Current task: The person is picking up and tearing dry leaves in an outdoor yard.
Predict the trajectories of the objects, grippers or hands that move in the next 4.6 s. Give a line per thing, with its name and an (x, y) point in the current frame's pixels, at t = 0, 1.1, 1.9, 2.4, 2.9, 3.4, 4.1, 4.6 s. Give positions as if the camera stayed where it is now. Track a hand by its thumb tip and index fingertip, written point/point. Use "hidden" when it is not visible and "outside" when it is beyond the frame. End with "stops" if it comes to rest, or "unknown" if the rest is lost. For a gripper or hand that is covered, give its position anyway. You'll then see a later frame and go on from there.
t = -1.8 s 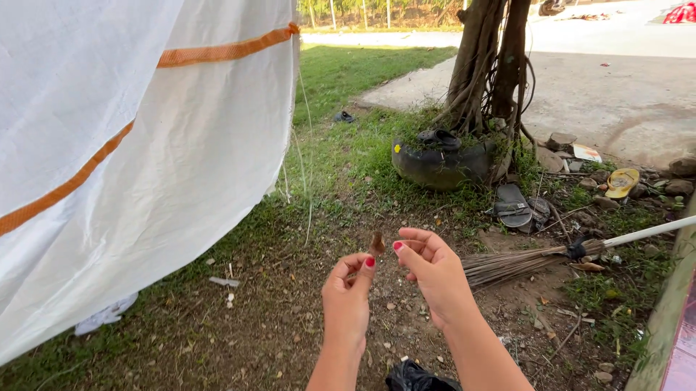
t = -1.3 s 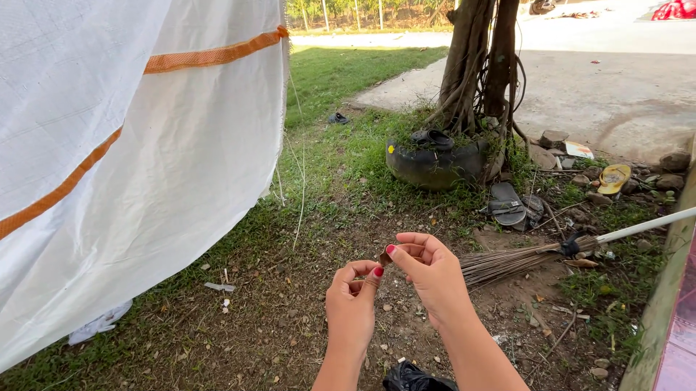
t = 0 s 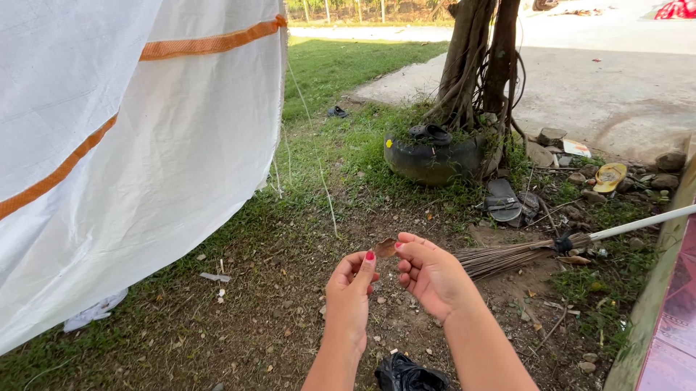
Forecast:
reddish-brown dry leaf: (386, 249) (384, 249) (365, 254) (351, 256) (351, 252) (355, 248) (344, 249) (267, 265)
left hand: (370, 257)/(376, 259) (370, 257)/(373, 260) (350, 256)/(356, 257) (334, 262)/(339, 260) (334, 258)/(340, 256) (342, 257)/(346, 257) (329, 262)/(335, 263) (258, 285)/(262, 282)
right hand: (402, 246)/(400, 235) (401, 236)/(398, 239) (383, 251)/(380, 259) (371, 251)/(367, 261) (373, 248)/(370, 259) (372, 246)/(373, 257) (365, 248)/(362, 260) (340, 266)/(335, 263)

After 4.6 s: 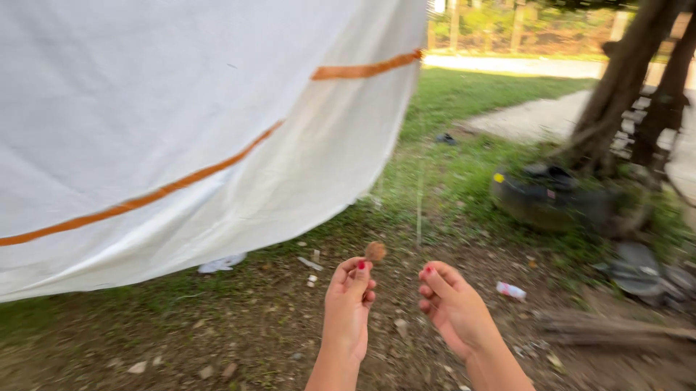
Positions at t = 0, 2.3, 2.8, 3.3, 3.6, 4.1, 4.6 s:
reddish-brown dry leaf: (375, 251) hidden outside outside outside hidden hidden

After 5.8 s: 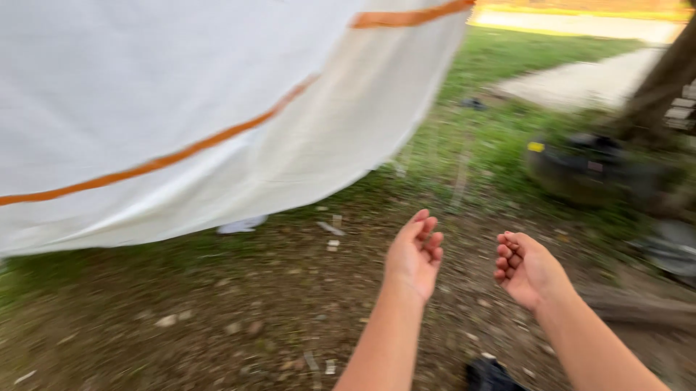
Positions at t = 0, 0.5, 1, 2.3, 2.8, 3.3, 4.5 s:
left hand: (419, 224)/(425, 215) (518, 250)/(524, 245) (571, 262)/(577, 261) (588, 277)/(600, 285) (592, 275)/(604, 281) (590, 270)/(603, 277) (577, 281)/(581, 289)
right hand: (510, 236)/(504, 241) outside outside outside outside outside (687, 370)/(688, 368)

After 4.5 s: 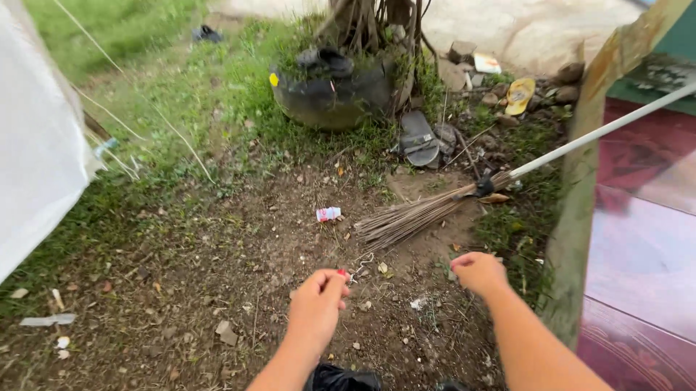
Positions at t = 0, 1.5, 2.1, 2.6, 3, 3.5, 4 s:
pale tan dry leaf: hidden hidden (317, 244) (251, 226) (148, 224) (128, 371) (228, 321)
left hand: (340, 277)/(349, 279) (256, 264)/(265, 266) (215, 319)/(225, 316) (128, 355)/(144, 343) outside/(123, 356) outside (221, 346)/(222, 325)
right hand: (455, 269)/(455, 265) (378, 260)/(380, 256) (323, 252)/(322, 251) (259, 238)/(257, 241) (184, 256)/(182, 257) (165, 385)/(162, 366) (251, 353)/(249, 340)

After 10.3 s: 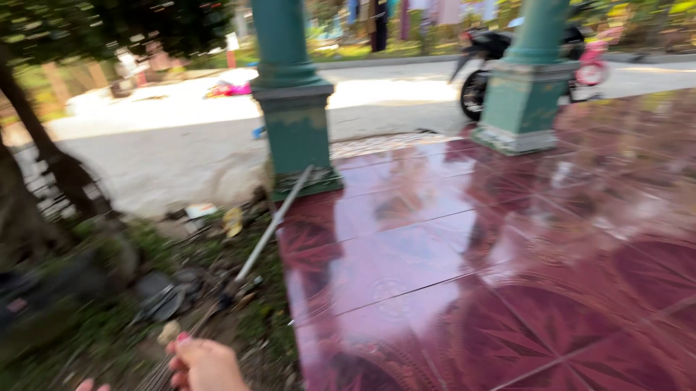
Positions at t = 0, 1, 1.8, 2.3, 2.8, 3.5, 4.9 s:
left hand: (143, 379)/(139, 368) outside unknown

